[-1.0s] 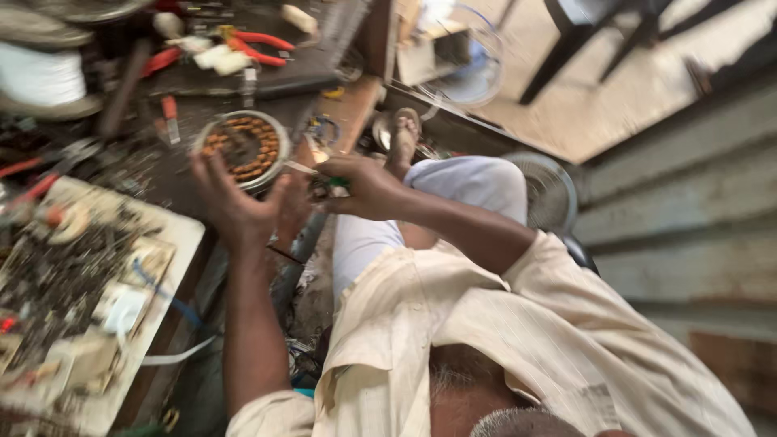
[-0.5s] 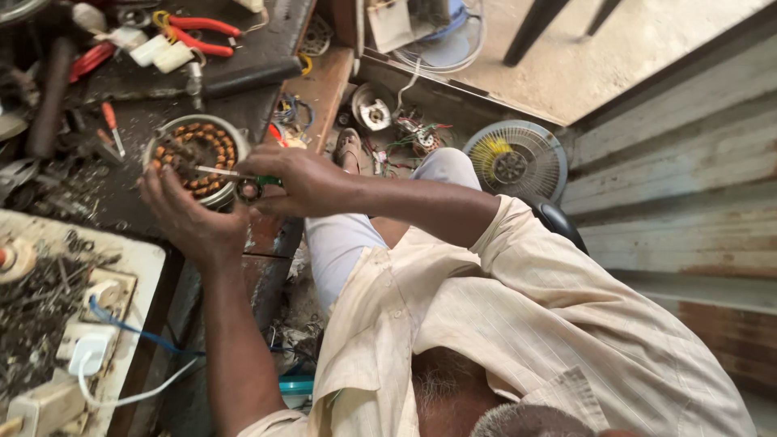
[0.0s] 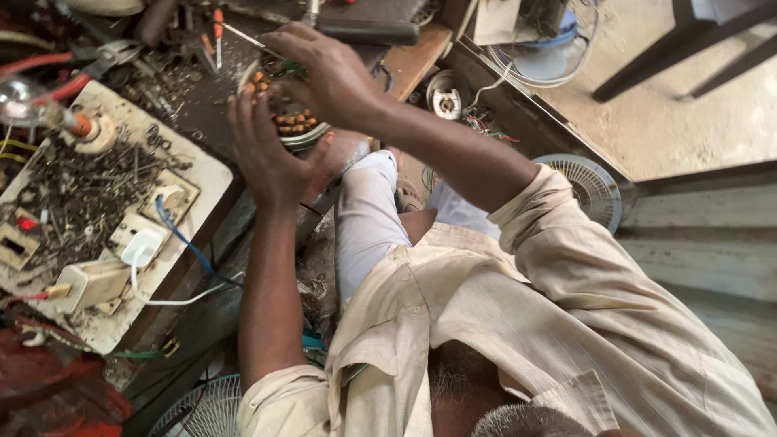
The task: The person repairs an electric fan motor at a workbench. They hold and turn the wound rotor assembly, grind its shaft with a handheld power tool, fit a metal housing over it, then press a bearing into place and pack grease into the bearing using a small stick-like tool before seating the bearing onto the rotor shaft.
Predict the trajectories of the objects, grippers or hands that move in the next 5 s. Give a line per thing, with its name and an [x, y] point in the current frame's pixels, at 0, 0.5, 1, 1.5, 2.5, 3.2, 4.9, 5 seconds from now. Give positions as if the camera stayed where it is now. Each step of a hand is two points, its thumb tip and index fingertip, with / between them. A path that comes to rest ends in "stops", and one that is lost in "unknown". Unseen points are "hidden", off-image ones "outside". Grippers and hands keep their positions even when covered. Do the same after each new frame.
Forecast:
green-handled screwdriver: [270, 51] [287, 59] [312, 58] [316, 61] [461, 44] [503, 25] [302, 33] [366, 73]
left hand: [332, 134]/[262, 93] [340, 135]/[267, 95] [343, 134]/[268, 90] [345, 136]/[274, 87] [326, 117]/[264, 67] [315, 115]/[263, 72] [293, 101]/[273, 71] [294, 101]/[275, 73]
right hand: [280, 89]/[266, 34] [306, 101]/[287, 61] [313, 97]/[298, 68] [312, 100]/[298, 70] [447, 25]/[408, 25] outside [298, 51]/[267, 1] [356, 92]/[338, 52]

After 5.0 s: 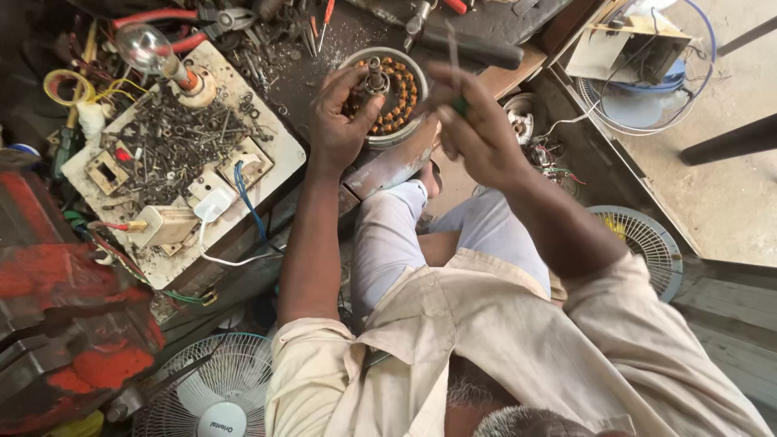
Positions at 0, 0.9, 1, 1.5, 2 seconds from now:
left hand: [377, 100]/[366, 70] [387, 101]/[372, 61] [390, 99]/[368, 55] [394, 103]/[360, 63] [392, 108]/[357, 64]

